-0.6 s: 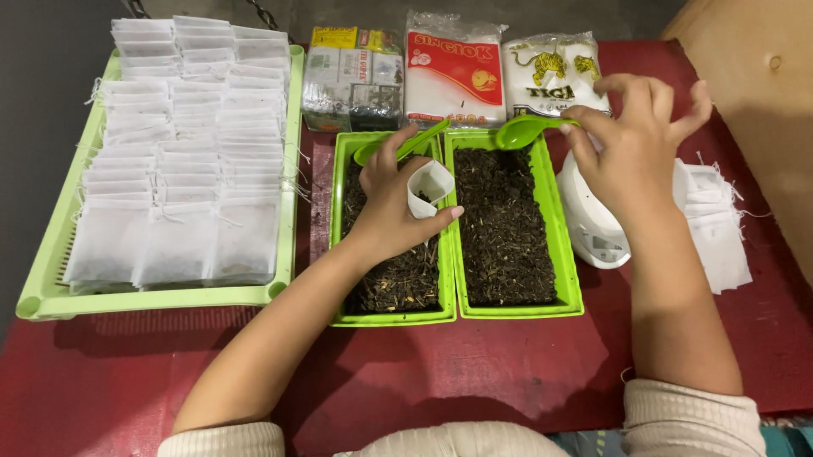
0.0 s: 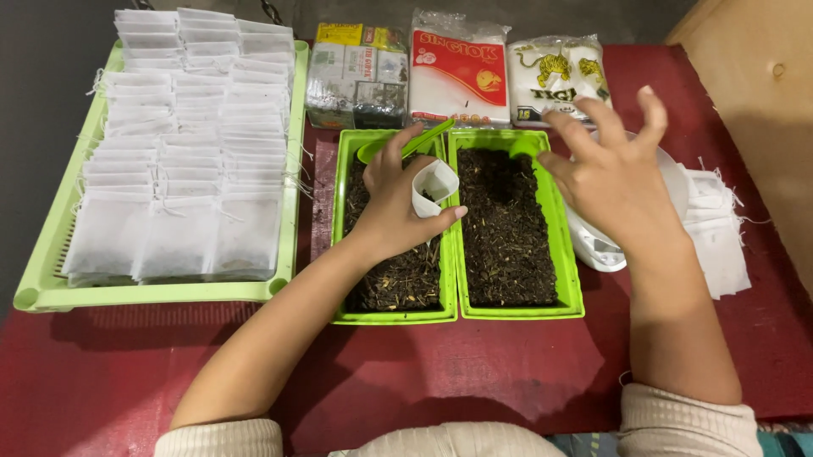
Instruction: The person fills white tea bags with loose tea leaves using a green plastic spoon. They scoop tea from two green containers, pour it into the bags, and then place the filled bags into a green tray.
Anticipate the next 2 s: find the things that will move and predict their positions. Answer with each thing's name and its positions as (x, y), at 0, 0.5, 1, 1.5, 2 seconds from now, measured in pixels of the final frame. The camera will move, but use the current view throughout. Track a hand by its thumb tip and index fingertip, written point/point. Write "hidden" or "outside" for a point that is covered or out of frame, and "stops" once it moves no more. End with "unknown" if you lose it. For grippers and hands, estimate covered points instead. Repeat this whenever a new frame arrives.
green plastic spoon: (535, 145) (543, 153) (543, 160) (548, 146) (489, 165)
left hand: (460, 212)/(441, 185) (460, 212)/(442, 186) (462, 212)/(442, 185) (463, 214)/(445, 188) (467, 229)/(458, 178)
right hand: (547, 160)/(545, 160) (557, 149)/(564, 149) (578, 135)/(581, 143) (612, 117)/(603, 116) (556, 162)/(550, 156)

